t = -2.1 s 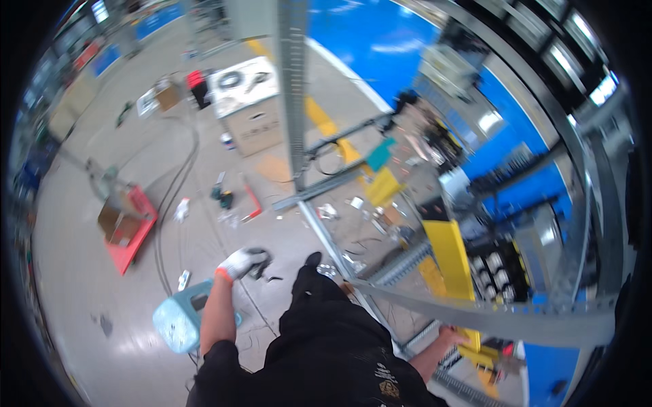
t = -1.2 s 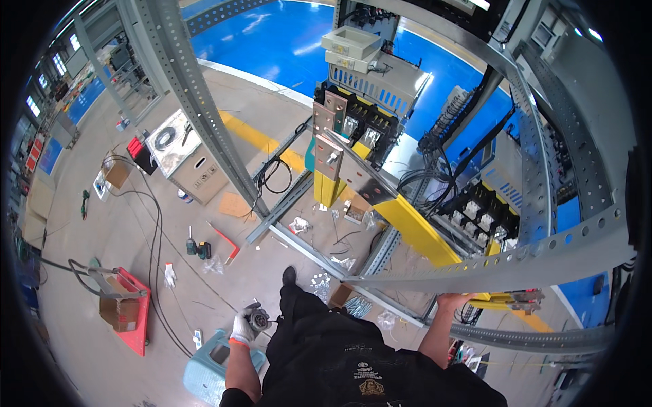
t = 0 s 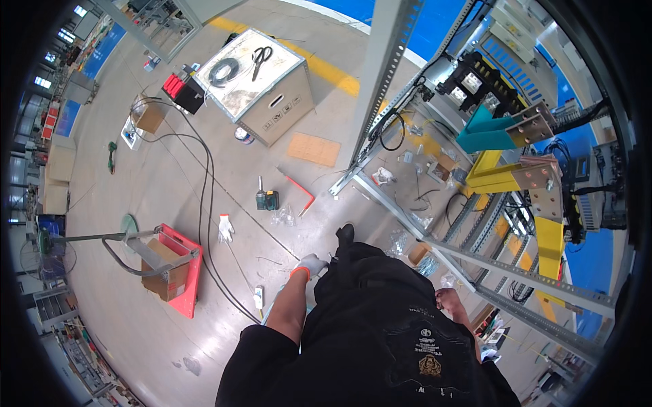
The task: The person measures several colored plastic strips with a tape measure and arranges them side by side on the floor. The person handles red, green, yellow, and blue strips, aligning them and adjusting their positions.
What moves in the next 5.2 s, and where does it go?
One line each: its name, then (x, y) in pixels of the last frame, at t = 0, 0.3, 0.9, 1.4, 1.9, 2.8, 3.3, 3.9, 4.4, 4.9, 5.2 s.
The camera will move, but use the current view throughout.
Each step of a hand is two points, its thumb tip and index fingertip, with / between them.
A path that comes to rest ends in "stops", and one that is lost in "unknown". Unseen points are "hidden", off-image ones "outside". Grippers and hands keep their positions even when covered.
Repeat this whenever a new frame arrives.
roll of black tape: hidden hidden hidden hidden hidden hidden (289, 234) (253, 141) (237, 89) stops
left hand: (327, 264)/(315, 262) (324, 264)/(313, 263) (325, 261)/(315, 262) (324, 259)/(313, 260) (317, 256)/(310, 257) (321, 253)/(310, 258) (285, 216)/(286, 224) (248, 114)/(244, 113) (265, 116)/(251, 114) (288, 142)/(293, 144) (266, 112)/(265, 122)
right hand: (437, 295)/(433, 295) (431, 285)/(429, 284) (423, 282)/(428, 281) (427, 280)/(426, 282) (416, 285)/(418, 283) (412, 290)/(415, 287) (424, 245)/(422, 240) (380, 201)/(382, 199) (351, 176)/(355, 169) (299, 150)/(304, 138) (364, 184)/(373, 180)

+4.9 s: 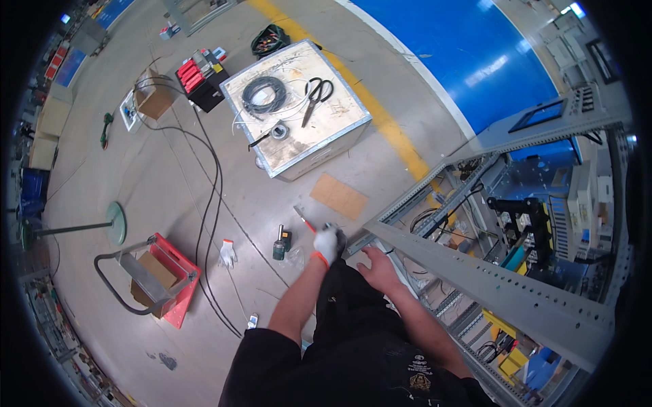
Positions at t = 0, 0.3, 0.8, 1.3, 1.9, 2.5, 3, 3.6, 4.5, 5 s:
left hand: (333, 223)/(337, 225) (314, 179)/(309, 186) (325, 282)/(315, 281) (413, 301)/(409, 293) (547, 333)/(545, 326) (543, 339)/(542, 334) (539, 335)/(541, 329) (539, 335)/(541, 329) (538, 346)/(539, 338) (539, 348)/(537, 339)
right hand: (359, 265)/(364, 249) (403, 294)/(409, 287) (397, 327)/(398, 327) (432, 358)/(422, 358) (527, 350)/(522, 341) (531, 345)/(527, 339) (530, 343)/(521, 340) (533, 345)/(525, 340) (526, 347)/(527, 342) (532, 347)/(532, 341)

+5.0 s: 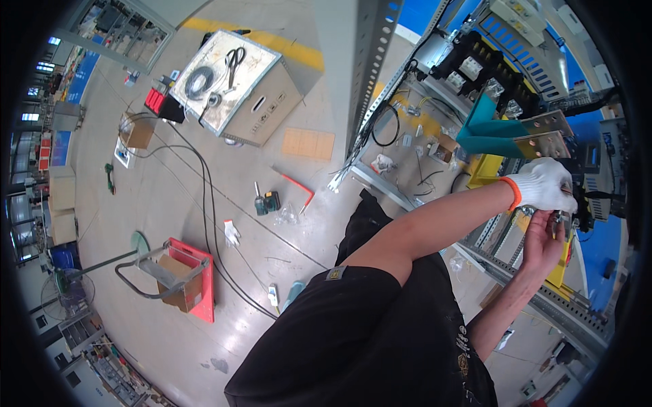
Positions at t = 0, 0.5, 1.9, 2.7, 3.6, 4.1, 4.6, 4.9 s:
silver hex nut: (558, 217) hidden (545, 219) (547, 214) (543, 215) (540, 216) (538, 222) (534, 223)
left hand: (568, 208)/(561, 198) (569, 209)/(561, 199) (557, 201)/(563, 194) (559, 186)/(558, 183) (554, 187)/(558, 185) (559, 193)/(561, 187) (559, 185)/(559, 181) (568, 180)/(558, 179)
right hand: (562, 219)/(558, 210) (564, 221)/(560, 211) (553, 223)/(550, 217) (552, 215)/(549, 208) stops

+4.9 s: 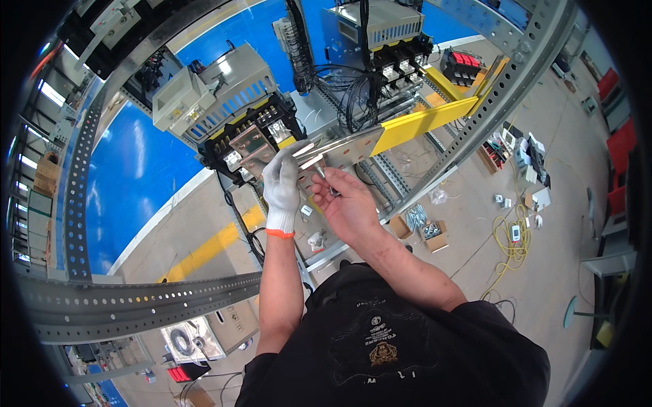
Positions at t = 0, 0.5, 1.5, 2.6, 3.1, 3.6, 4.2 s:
silver hex nut: (334, 191) hidden hidden (349, 181) hidden hidden (329, 184)
left hand: (284, 156)/(305, 144) (255, 156)/(301, 144) (313, 172)/(305, 144) (319, 183)/(302, 146) (315, 185)/(298, 146) (302, 183)/(284, 147) (313, 183)/(299, 144)
right hand: (330, 172)/(326, 170) (331, 173)/(327, 174) (323, 181)/(326, 172) (323, 184)/(327, 176) (335, 190)/(333, 186) (318, 191)/(317, 181) (327, 192)/(324, 176)

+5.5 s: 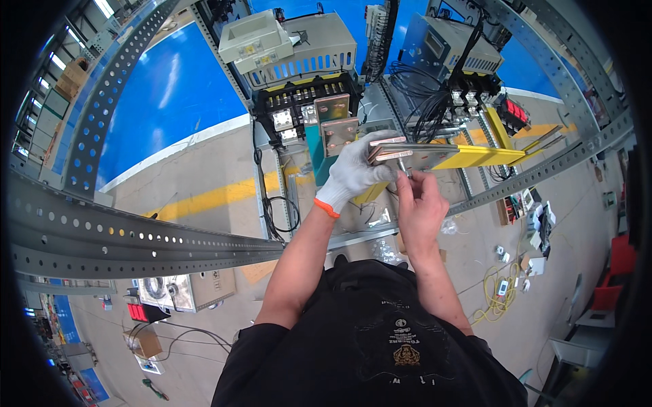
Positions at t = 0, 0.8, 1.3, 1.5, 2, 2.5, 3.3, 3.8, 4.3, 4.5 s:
left hand: (397, 177)/(393, 133) (392, 176)/(387, 133) (389, 175)/(385, 130) (388, 175)/(385, 131) (391, 172)/(383, 131) (394, 171)/(379, 130) (382, 169)/(370, 129) (378, 161)/(367, 124) (361, 149)/(361, 123) (358, 148)/(352, 116)
right hand: (400, 173)/(410, 176) (387, 184)/(402, 174) (387, 184)/(402, 173) (390, 171)/(404, 167) (401, 160)/(382, 175) (394, 161)/(383, 179) (390, 158)/(375, 178) (380, 169)/(387, 176) (438, 163)/(462, 158) (437, 159)/(456, 154)

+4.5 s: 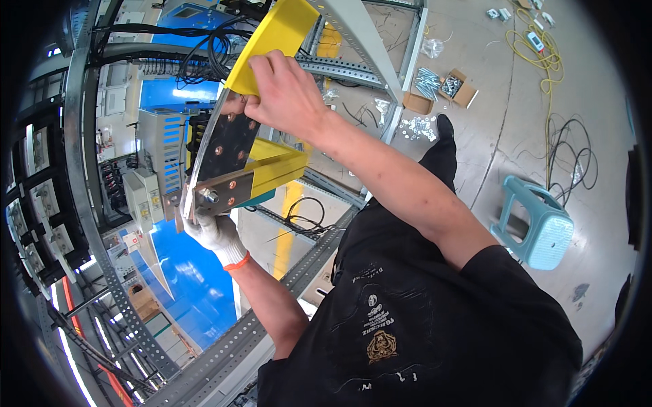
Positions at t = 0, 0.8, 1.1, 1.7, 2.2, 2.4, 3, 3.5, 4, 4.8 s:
left hand: (195, 218)/(187, 186) (204, 212)/(192, 182) (204, 211)/(192, 181) (208, 209)/(193, 178) (213, 195)/(202, 179) (223, 207)/(219, 200) (211, 173)/(197, 170) (204, 180)/(190, 169) (203, 179)/(195, 168) (199, 183)/(194, 171)
right hand: (257, 98)/(258, 69) (265, 92)/(271, 84) (265, 91)/(271, 84) (265, 92)/(271, 85) (262, 164)/(264, 152) (238, 158)/(253, 177) (225, 129)/(224, 144) (215, 134)/(226, 151) (219, 127)/(228, 142) (221, 126)/(221, 133)

